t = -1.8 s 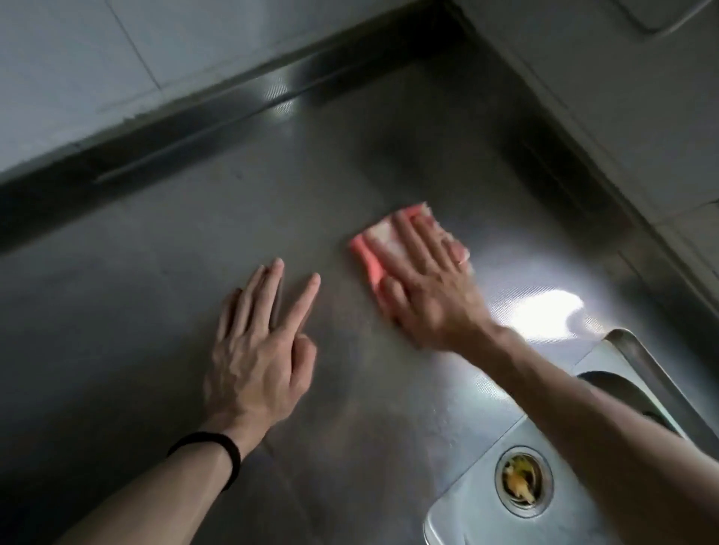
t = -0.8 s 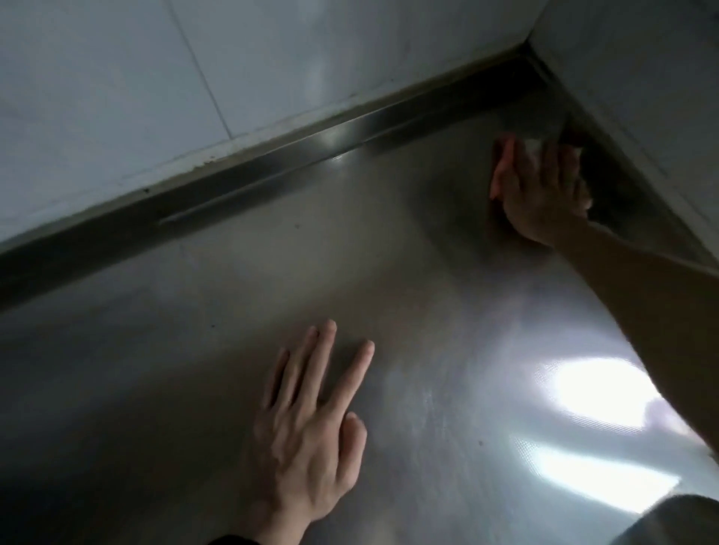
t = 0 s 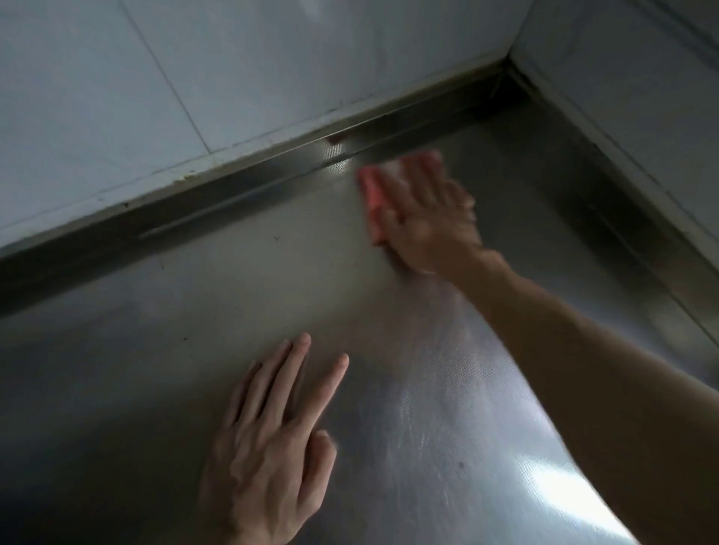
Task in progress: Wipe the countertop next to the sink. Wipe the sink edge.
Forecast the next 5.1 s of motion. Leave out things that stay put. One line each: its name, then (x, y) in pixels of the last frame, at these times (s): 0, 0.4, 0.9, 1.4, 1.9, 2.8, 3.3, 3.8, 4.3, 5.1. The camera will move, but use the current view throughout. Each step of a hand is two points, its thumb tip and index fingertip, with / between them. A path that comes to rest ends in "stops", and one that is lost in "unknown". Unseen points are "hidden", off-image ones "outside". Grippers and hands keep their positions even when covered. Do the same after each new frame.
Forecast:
pink and white rag: (395, 189) (489, 301) (485, 457) (564, 410) (497, 520) outside outside outside outside outside
left hand: (315, 439)/(335, 358) (315, 435)/(332, 358) (315, 435)/(331, 360) (314, 432)/(332, 357) (316, 432)/(329, 357) outside/(442, 506) outside outside outside outside
right hand: (384, 206)/(383, 164) (460, 324)/(474, 271) (455, 497)/(459, 417) (535, 449)/(561, 389) (480, 501)/(470, 454) outside outside outside outside outside

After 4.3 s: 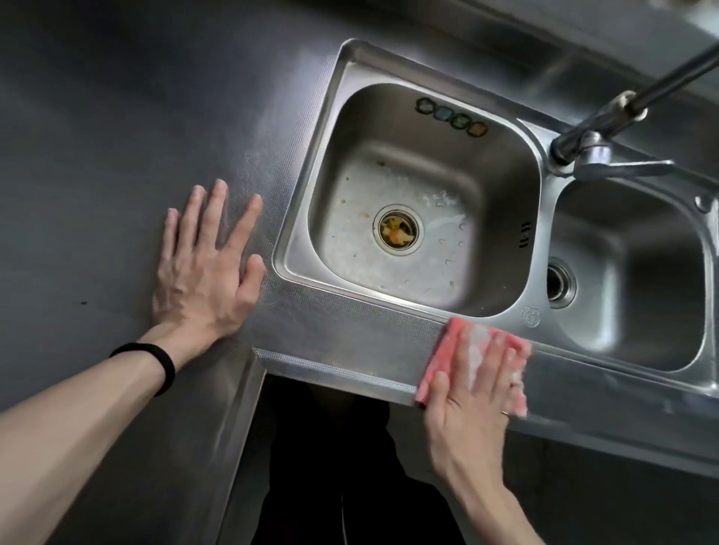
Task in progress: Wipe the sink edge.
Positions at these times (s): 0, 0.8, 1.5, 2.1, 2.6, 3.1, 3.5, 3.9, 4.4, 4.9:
pink and white rag: (476, 362) (489, 387) (605, 416) (665, 408) outside (628, 419) outside (605, 419) outside outside
left hand: (252, 256)/(249, 195) (325, 282)/(321, 232) (561, 357)/(549, 319) (541, 356)/(534, 321) (541, 356)/(534, 319) (547, 357)/(539, 318) (547, 359)/(535, 320) (544, 359)/(533, 320) (570, 358)/(547, 317) outside/(712, 355)
right hand: (444, 374)/(474, 328) (460, 404)/(473, 353) (576, 429)/(581, 382) (636, 414)/(664, 376) outside (602, 435)/(613, 387) outside (578, 438)/(592, 389) outside outside

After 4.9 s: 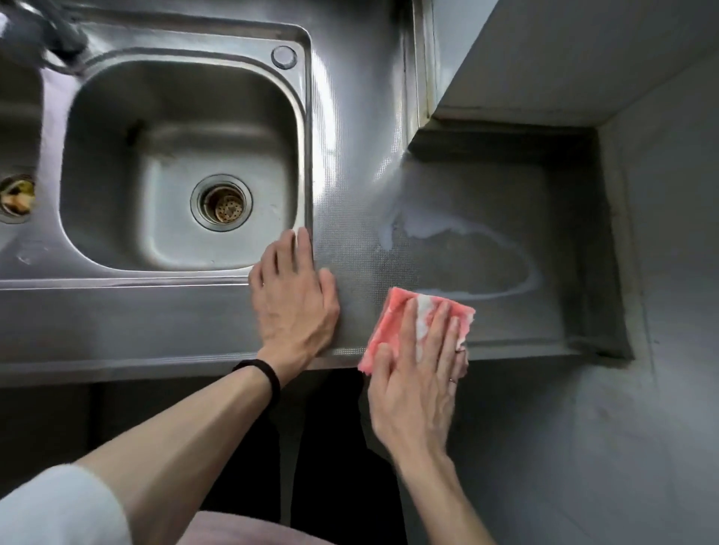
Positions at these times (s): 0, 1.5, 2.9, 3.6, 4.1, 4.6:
pink and white rag: (419, 326) (386, 242) (338, 296) (329, 54) outside (160, 25)
left hand: (321, 271)/(299, 233) (325, 273)/(298, 235) (233, 240)/(237, 231) (149, 254)/(159, 268) (154, 258)/(157, 267) (155, 259)/(153, 266)
right hand: (386, 351)/(420, 306) (358, 266)/(361, 213) (320, 331)/(315, 279) (310, 70)/(314, 29) (225, 29)/outside (177, 48)/(142, 18)

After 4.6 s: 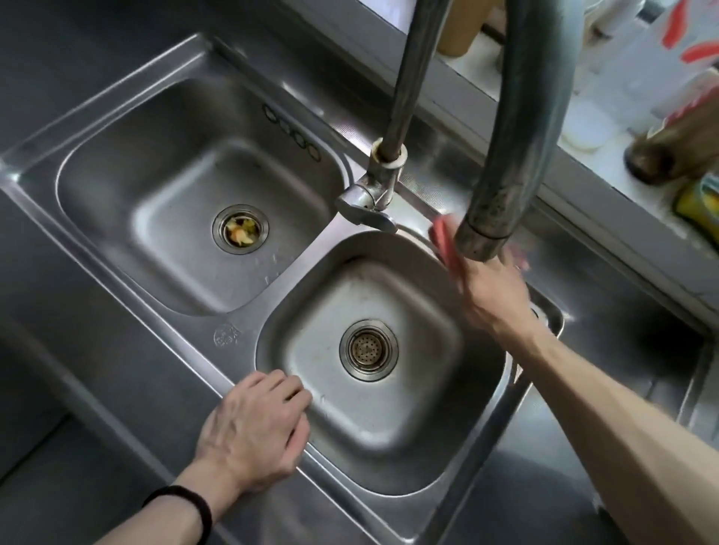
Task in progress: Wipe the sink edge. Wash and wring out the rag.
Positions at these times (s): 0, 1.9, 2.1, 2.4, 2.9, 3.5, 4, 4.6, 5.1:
pink and white rag: (452, 240) (323, 245) (296, 275) (256, 360) (305, 491) (330, 505) (322, 476) stops
chrome faucet lever handle: (365, 212) (365, 212) (365, 212) (365, 212) (365, 212) (365, 212) (380, 223) (376, 211) (370, 215)
left hand: (301, 422)/(295, 425) (192, 329)/(204, 320) (189, 328)/(202, 321) (191, 329)/(204, 323) (186, 336)/(199, 321) (244, 370)/(262, 323) (387, 239)/(399, 205) (390, 222)/(389, 228) (380, 225)/(383, 229)
right hand: (450, 261)/(443, 228) (314, 248)/(311, 233) (285, 276)/(297, 266) (249, 368)/(262, 349) (305, 519)/(303, 463) (308, 531)/(335, 460) (287, 501)/(313, 452) (288, 497)/(317, 444) (285, 505)/(319, 447)

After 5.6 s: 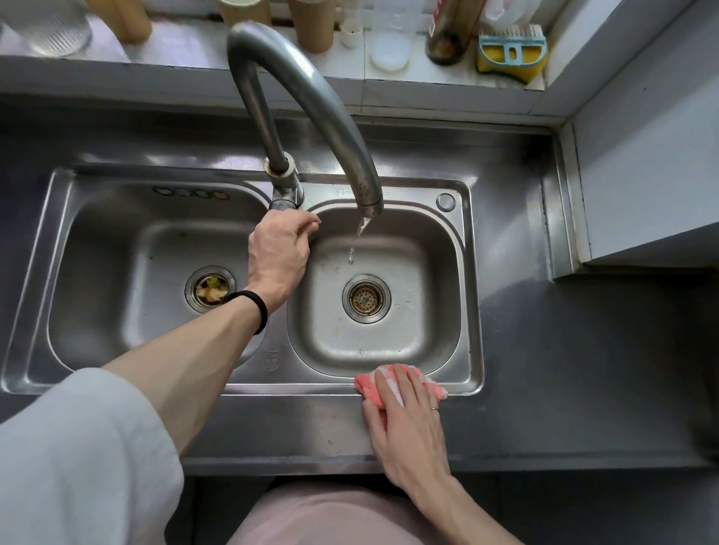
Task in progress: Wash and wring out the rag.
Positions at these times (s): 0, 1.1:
pink and white rag: (393, 385) (352, 276)
left hand: (309, 223)/(315, 221) (282, 238)/(300, 209)
right hand: (371, 398)/(374, 375) (369, 279)/(377, 291)

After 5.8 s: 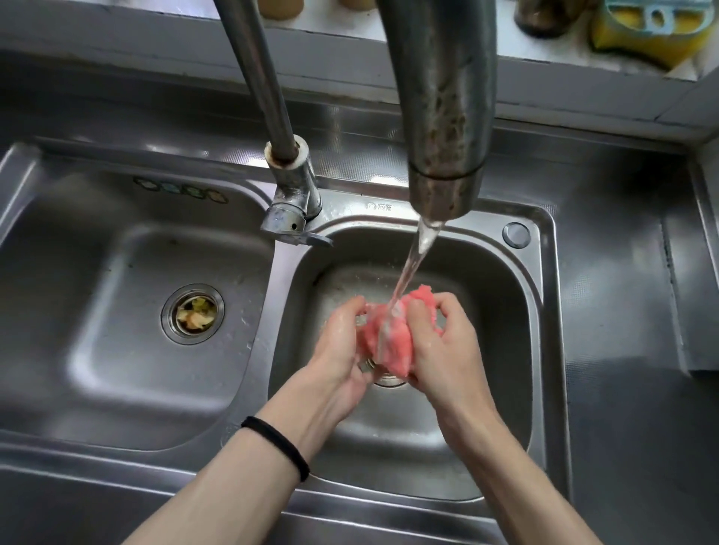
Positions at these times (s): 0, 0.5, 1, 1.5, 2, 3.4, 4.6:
pink and white rag: (395, 333) (400, 333) (404, 333) (397, 337) (398, 327) (405, 357) hidden

